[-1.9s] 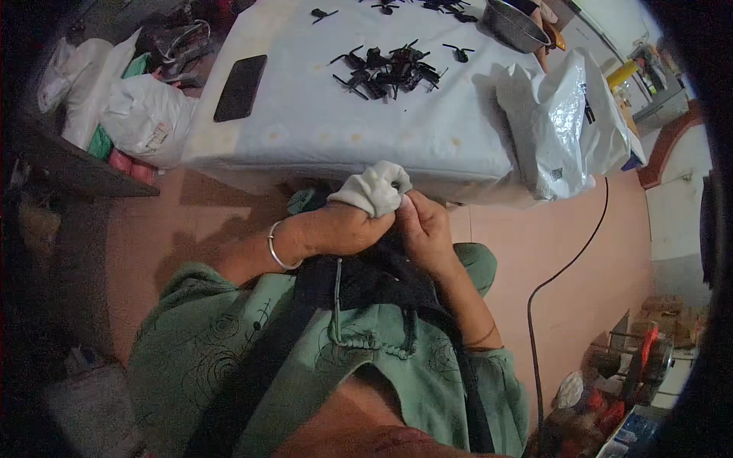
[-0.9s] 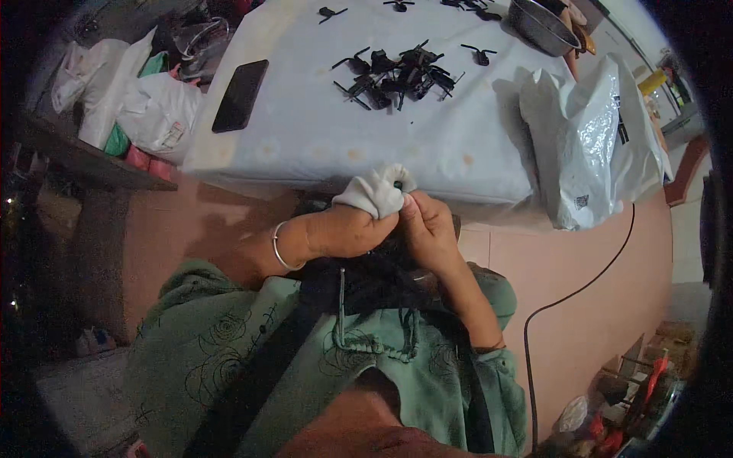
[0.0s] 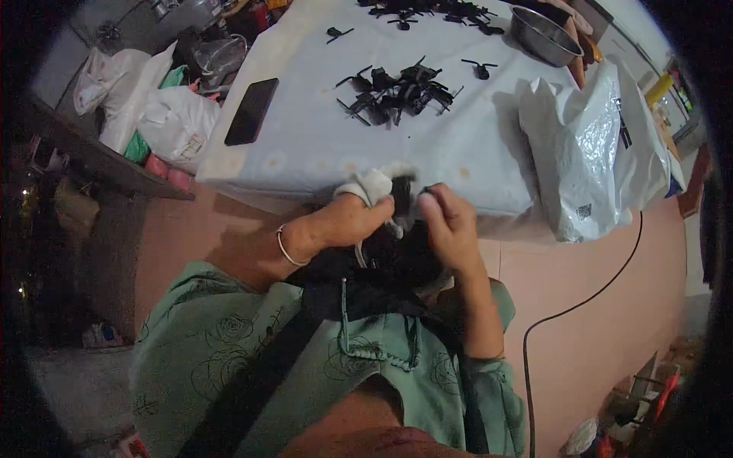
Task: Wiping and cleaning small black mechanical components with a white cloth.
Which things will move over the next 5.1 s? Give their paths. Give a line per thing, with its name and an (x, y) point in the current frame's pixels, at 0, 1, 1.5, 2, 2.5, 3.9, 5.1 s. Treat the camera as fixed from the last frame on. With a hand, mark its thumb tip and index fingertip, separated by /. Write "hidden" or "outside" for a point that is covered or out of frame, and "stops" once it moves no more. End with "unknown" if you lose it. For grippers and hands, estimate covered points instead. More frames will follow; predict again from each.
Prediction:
white cloth: (371, 185) (350, 120) (346, 132) (364, 195) (367, 185) (365, 201) (377, 197)
small black plastic component: hidden (383, 116) (377, 122) (412, 179) (400, 195) (400, 192) (406, 188)
left hand: (395, 205)/(416, 180) (373, 127)/(370, 119) (371, 135)/(373, 125) (384, 206)/(405, 194) (395, 196)/(402, 188) (393, 211)/(390, 205) (409, 211)/(409, 199)
right hand: (430, 192)/(426, 203) (414, 188)/(409, 192) (415, 170)/(413, 173) (416, 167)/(416, 163) (405, 188)/(409, 176) (398, 198)/(389, 211) (405, 198)/(405, 212)

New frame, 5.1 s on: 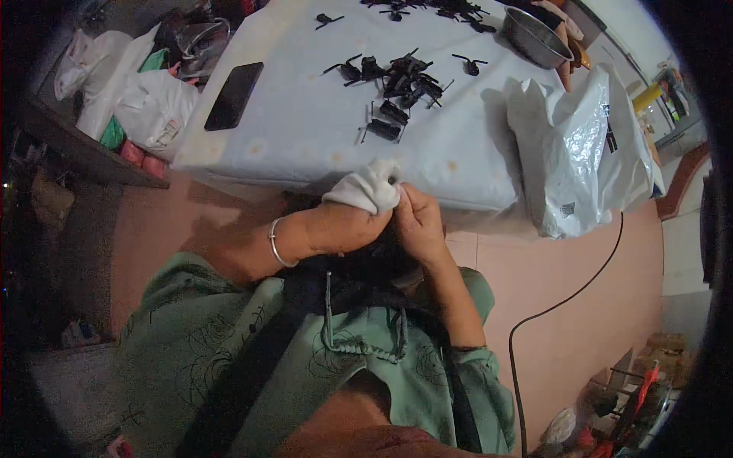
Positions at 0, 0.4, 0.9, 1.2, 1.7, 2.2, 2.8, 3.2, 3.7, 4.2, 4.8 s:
white cloth: (364, 188) (347, 120) (357, 152) (359, 172) (364, 180) (358, 180) (353, 152) (367, 178) (372, 185) (364, 107) (358, 166)
small black plastic component: (384, 129) (389, 130) (395, 150) (395, 177) (405, 176) (398, 176) (386, 151) (398, 178) (404, 181) hidden hidden
small black plastic component: (394, 113) (394, 113) (394, 113) (394, 113) (394, 113) (394, 113) (394, 113) (394, 113) (394, 113) (400, 117) (413, 175)
left hand: (396, 202)/(396, 190) (378, 132)/(385, 119) (392, 159)/(394, 145) (393, 190)/(398, 171) (400, 192)/(400, 184) (394, 197)/(388, 194) (388, 168)/(393, 144) (392, 193)/(402, 178) (401, 202)/(406, 185) (389, 115)/(397, 110) (393, 182)/(402, 163)
right hand: (391, 189)/(390, 204) (412, 181)/(413, 202) (386, 188)/(397, 181) (405, 175)/(407, 186) (405, 182)/(397, 198) (399, 187)/(388, 205) (395, 191)/(392, 188) (397, 191)/(397, 196) (401, 187)/(396, 202) (418, 176)/(414, 194) (416, 190)/(415, 183)

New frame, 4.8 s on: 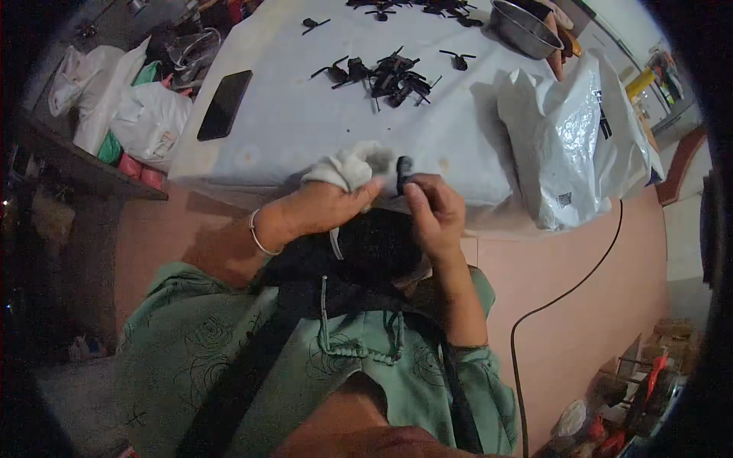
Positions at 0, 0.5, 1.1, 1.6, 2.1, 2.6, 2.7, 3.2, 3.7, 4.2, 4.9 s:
white cloth: (347, 167) (363, 171) (351, 170) (355, 173) (355, 171) (363, 182) (365, 185) (370, 71) (350, 155) (353, 156) (359, 176)
small black plastic component: (403, 173) (405, 183) (387, 177) (390, 173) (384, 174) (391, 175) (393, 178) hidden hidden hidden hidden
small black plastic component: hidden hidden hidden hidden hidden hidden hidden (402, 66) (404, 142) (398, 161) (398, 176)
left hand: (383, 181)/(392, 162) (391, 193)/(401, 175) (387, 197)/(390, 176) (387, 189)/(389, 169) (383, 186)/(391, 159) (392, 201)/(398, 181) (393, 205)/(397, 188) (401, 87)/(399, 75) (375, 157)/(394, 151) (394, 170)/(395, 156) (393, 191)/(399, 169)
right hand: (408, 188)/(406, 181) (395, 202)/(398, 195) (398, 183)/(399, 191) (395, 184)/(387, 190) (388, 197)/(391, 193) (390, 188)/(392, 202) (391, 189)/(392, 206) (398, 182)/(404, 200) (421, 165)/(418, 167) (406, 191)/(407, 184) (403, 183)/(400, 198)

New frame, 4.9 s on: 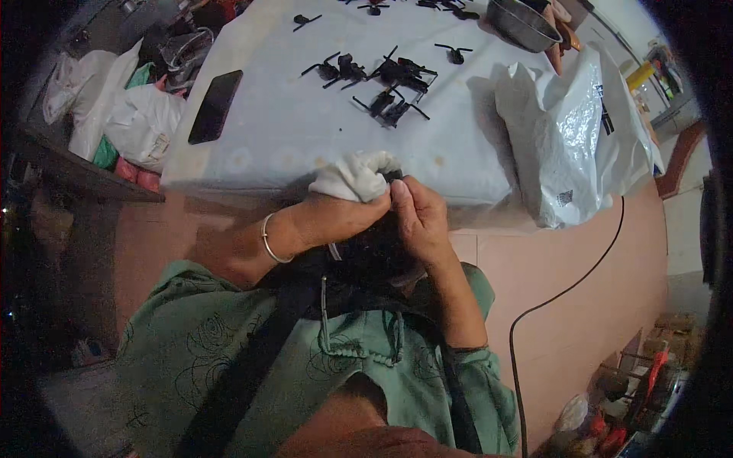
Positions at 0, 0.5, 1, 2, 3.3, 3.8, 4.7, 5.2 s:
white cloth: (353, 177) (349, 185) (344, 167) (342, 151) (365, 167) (361, 173) (360, 188) (343, 177)
small black plastic component: (393, 176) (387, 178) (374, 164) hidden hidden hidden hidden hidden
small black plastic component: hidden hidden hidden hidden (400, 175) (399, 168) (398, 177) (383, 174)
left hand: (388, 192)/(393, 170) (383, 191)/(392, 171) (371, 175)/(378, 151) (381, 162)/(381, 147) (397, 182)/(408, 158) (395, 182)/(406, 159) (397, 193)/(393, 185) (378, 189)/(385, 168)
right hand: (398, 184)/(396, 198) (386, 182)/(382, 197) (393, 188)/(393, 186) (409, 178)/(410, 202) (402, 170)/(409, 177) (401, 170)/(390, 184) (398, 180)/(382, 194) (393, 182)/(380, 204)

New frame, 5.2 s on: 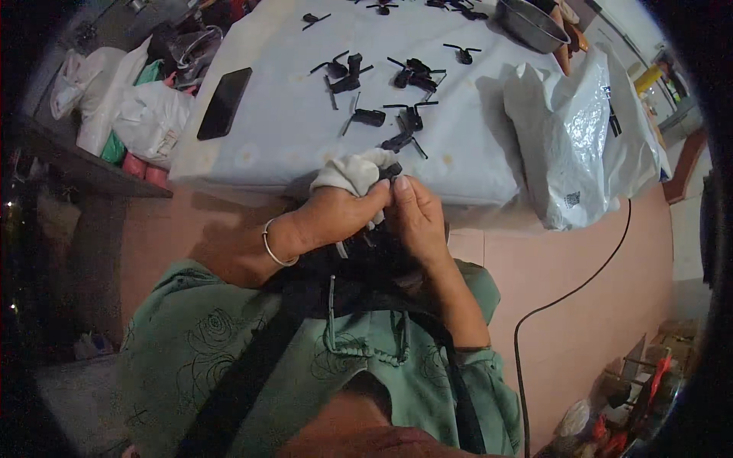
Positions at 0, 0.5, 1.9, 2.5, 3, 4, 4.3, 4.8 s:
white cloth: (350, 174) (359, 189) (339, 178) (340, 170) (351, 190) (357, 192) stops
small black plastic component: (391, 172) (397, 176) (377, 178) (368, 170) (383, 190) (389, 190) (397, 203) (394, 198)
left hand: (386, 187)/(393, 166) (391, 193)/(380, 194) (376, 190)/(379, 171) (365, 179)/(382, 153) (372, 207)/(391, 187) (384, 201)/(395, 175) (386, 210)/(399, 189) (383, 208)/(398, 176)
right hand: (401, 180)/(387, 202) (395, 176)/(380, 190) (395, 186)/(380, 201) (389, 198)/(391, 190) (384, 203)/(393, 209) (405, 186)/(399, 182) (407, 195)/(400, 190) (403, 193)/(398, 193)

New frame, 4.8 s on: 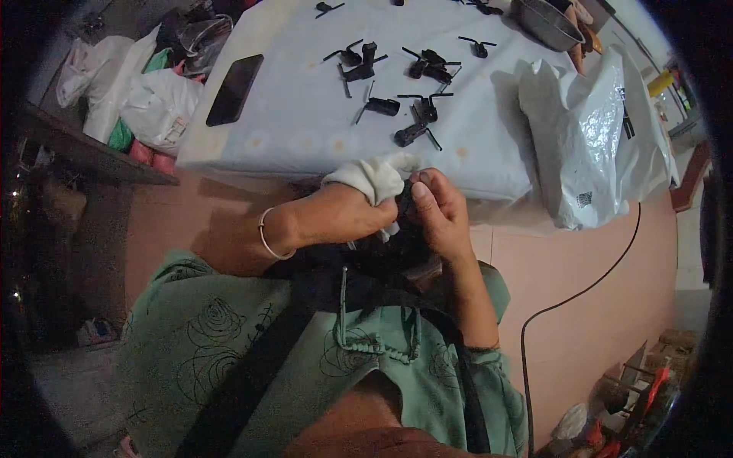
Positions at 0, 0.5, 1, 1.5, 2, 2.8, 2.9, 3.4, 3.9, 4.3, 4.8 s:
white cloth: (370, 180) (375, 186) (370, 183) (362, 193) (386, 214) (382, 213) (380, 214) (353, 207) (383, 215) (383, 222) (400, 216)
small black plastic component: (408, 190) (416, 199) (406, 199) hidden hidden hidden hidden (436, 232) (427, 246) (423, 234) (444, 214)
left hand: (396, 200)/(413, 167) (408, 214)/(411, 200) (404, 210)/(408, 173) (384, 213)/(391, 206) (392, 227)/(397, 226) (407, 226)/(409, 219) (406, 227)/(410, 218) (400, 219)/(407, 193) (420, 231)/(434, 227) (414, 233)/(433, 218) (425, 228)/(435, 232)
right hand: (417, 185)/(412, 185) (429, 192)/(422, 184) (413, 209)/(411, 206) (518, 186)/(510, 195) (539, 224)/(534, 230) (479, 214)/(475, 218) (455, 216)/(452, 219) (434, 242)/(437, 221) (432, 250)/(443, 230) (430, 240)/(440, 224) (439, 259)/(447, 244)

